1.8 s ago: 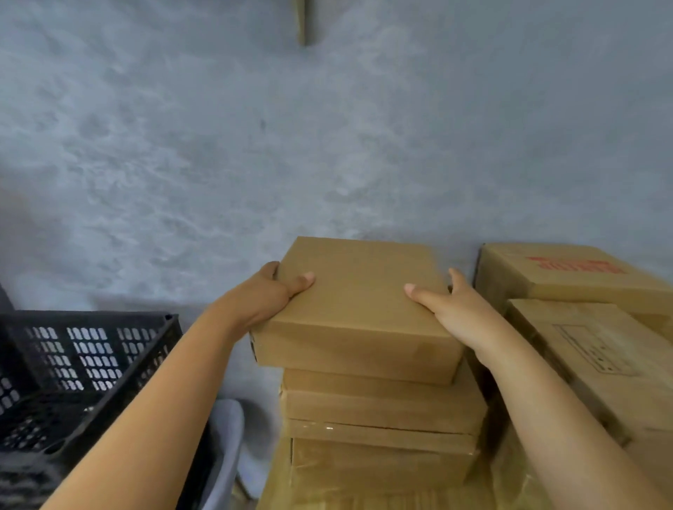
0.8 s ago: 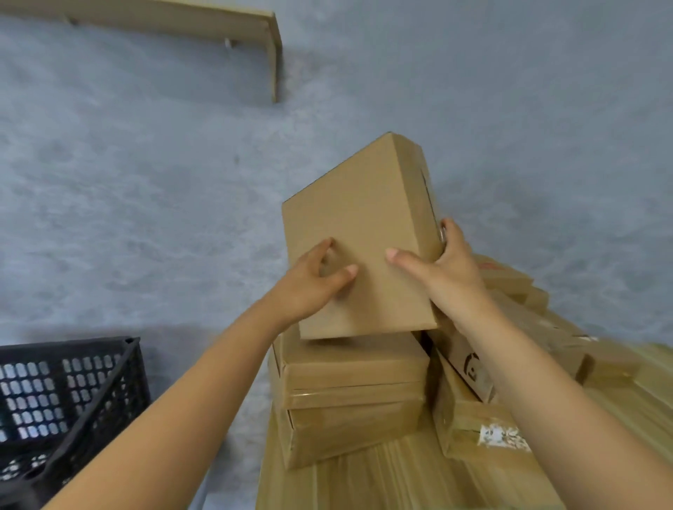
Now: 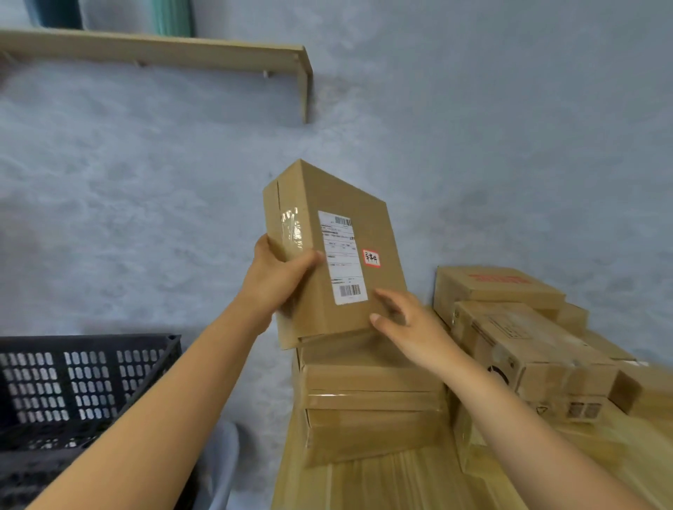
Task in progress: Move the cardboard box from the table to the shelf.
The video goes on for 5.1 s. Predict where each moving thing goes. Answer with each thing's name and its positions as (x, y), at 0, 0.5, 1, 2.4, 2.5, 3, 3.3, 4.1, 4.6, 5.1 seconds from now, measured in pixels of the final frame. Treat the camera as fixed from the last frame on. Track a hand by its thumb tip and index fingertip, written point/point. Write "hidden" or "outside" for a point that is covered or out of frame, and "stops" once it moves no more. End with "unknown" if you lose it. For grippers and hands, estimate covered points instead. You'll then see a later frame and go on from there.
cardboard box with 异常件 sticker: (334, 252) (353, 256) (413, 238) hidden hidden hidden hidden hidden hidden hidden
left hand: (322, 250)/(286, 236) (276, 253)/(297, 258) (340, 231)/(355, 233) unknown
right hand: (370, 315)/(372, 289) (418, 275)/(407, 278) (484, 254)/(500, 247) unknown

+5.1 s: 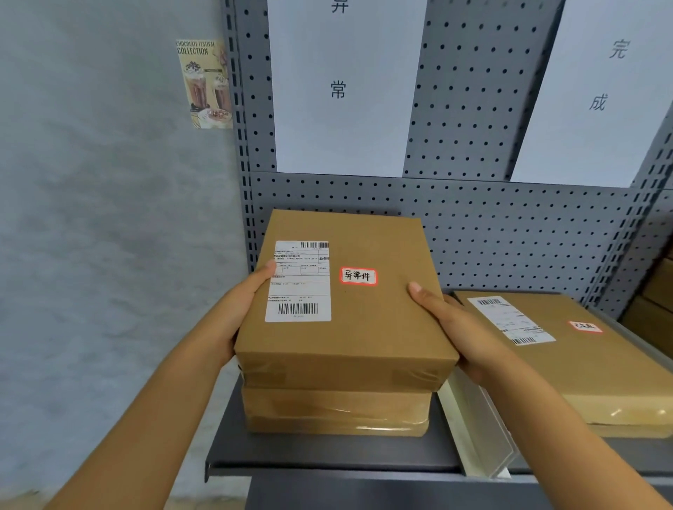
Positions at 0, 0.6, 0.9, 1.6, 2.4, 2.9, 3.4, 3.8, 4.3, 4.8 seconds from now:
cardboard box with 异常件 sticker: (346, 298) (345, 314) (335, 312) (330, 333) hidden hidden hidden hidden hidden hidden
left hand: (276, 263)/(290, 276) (277, 277)/(289, 290) (270, 276)/(282, 289) (181, 290)/(168, 277) unknown
right hand: (408, 286)/(408, 292) (395, 289)/(398, 308) (386, 285)/(388, 305) (326, 252)/(332, 227) unknown

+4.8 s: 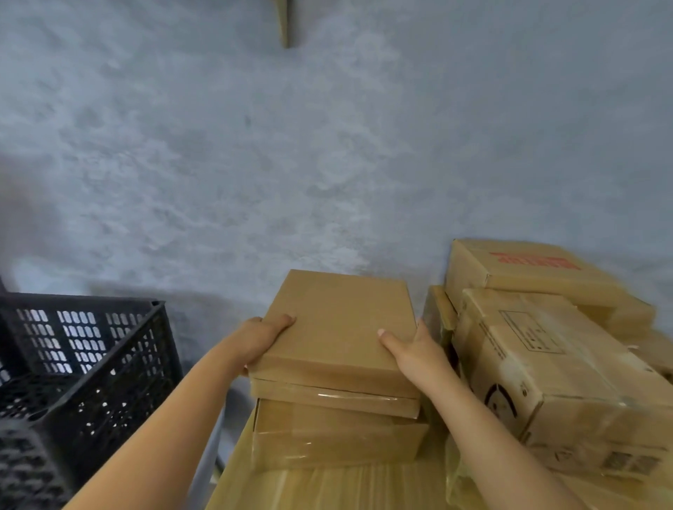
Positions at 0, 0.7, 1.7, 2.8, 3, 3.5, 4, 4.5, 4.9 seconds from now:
cardboard box with 待处理 sticker: (339, 336) (341, 326) (294, 249) (320, 290) (320, 281) (435, 312) hidden hidden hidden
left hand: (296, 310)/(279, 332) (288, 315)/(280, 318) (298, 253)/(273, 232) (242, 280)/(259, 275) (238, 264)/(258, 268) (349, 279)/(353, 265) unknown
right hand: (377, 326)/(417, 318) (384, 336)/(412, 332) (304, 295)/(328, 251) (389, 289)/(398, 290) (384, 295)/(404, 276) (532, 370)/(581, 333) unknown

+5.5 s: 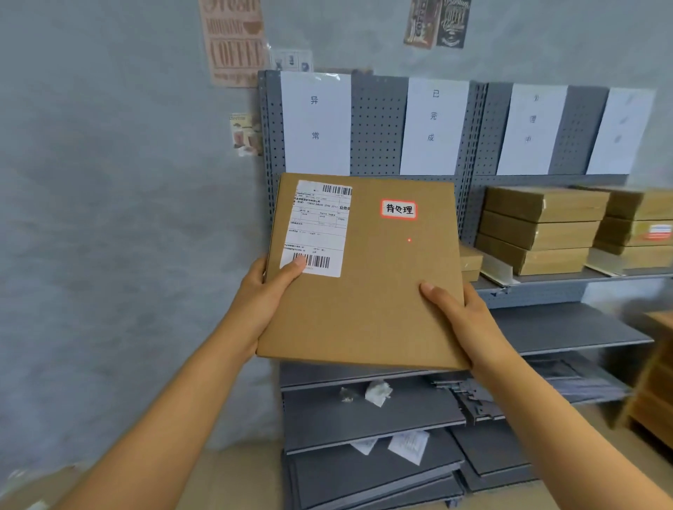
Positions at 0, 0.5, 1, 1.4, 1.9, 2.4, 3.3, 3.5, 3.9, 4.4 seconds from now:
cardboard box with 待处理 sticker: (365, 271) (508, 231) (541, 199) (574, 181) (647, 171) outside outside (669, 171) (662, 176) (662, 179)
left hand: (301, 253)/(293, 250) (461, 218)/(436, 215) (507, 187)/(484, 187) (542, 172)/(519, 173) (622, 162)/(592, 164) (652, 146)/(636, 147) (646, 155)/(639, 163) (639, 156)/(628, 166) (628, 163)/(620, 172) (637, 153)/(631, 155)
right hand: (423, 282)/(431, 272) (544, 239)/(535, 231) (567, 209)/(561, 203) (594, 190)/(590, 187) (658, 178)/(643, 177) outside outside/(669, 166) outside/(668, 168) (672, 165)/(668, 174) outside

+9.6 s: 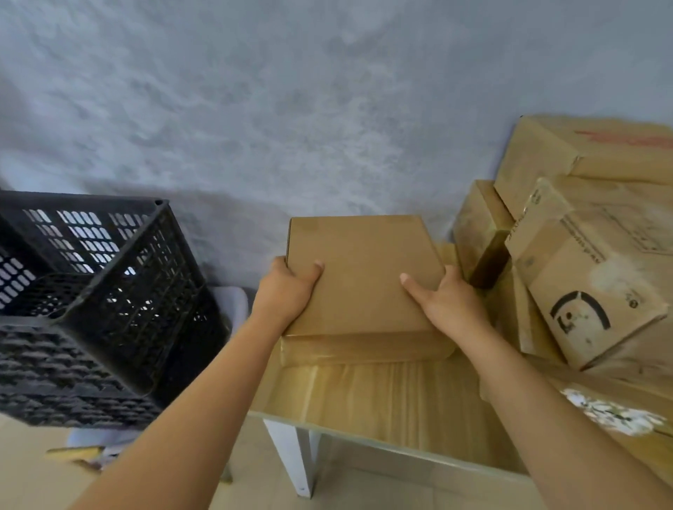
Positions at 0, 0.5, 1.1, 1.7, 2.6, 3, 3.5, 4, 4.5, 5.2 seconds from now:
cardboard box with 已完成 sticker: (364, 286) (356, 290) (347, 192) (336, 267) (329, 273) (334, 260) (469, 320) hidden hidden hidden
left hand: (319, 257)/(294, 260) (296, 262)/(278, 265) (334, 224)/(332, 226) (316, 230)/(272, 210) (260, 256)/(267, 243) (275, 255)/(267, 230) (369, 286)/(354, 226) unknown
right hand: (401, 271)/(438, 272) (408, 277)/(432, 273) (352, 227)/(405, 149) (329, 271)/(311, 245) (389, 260)/(399, 271) (399, 262)/(427, 245) (644, 386)/outside unknown

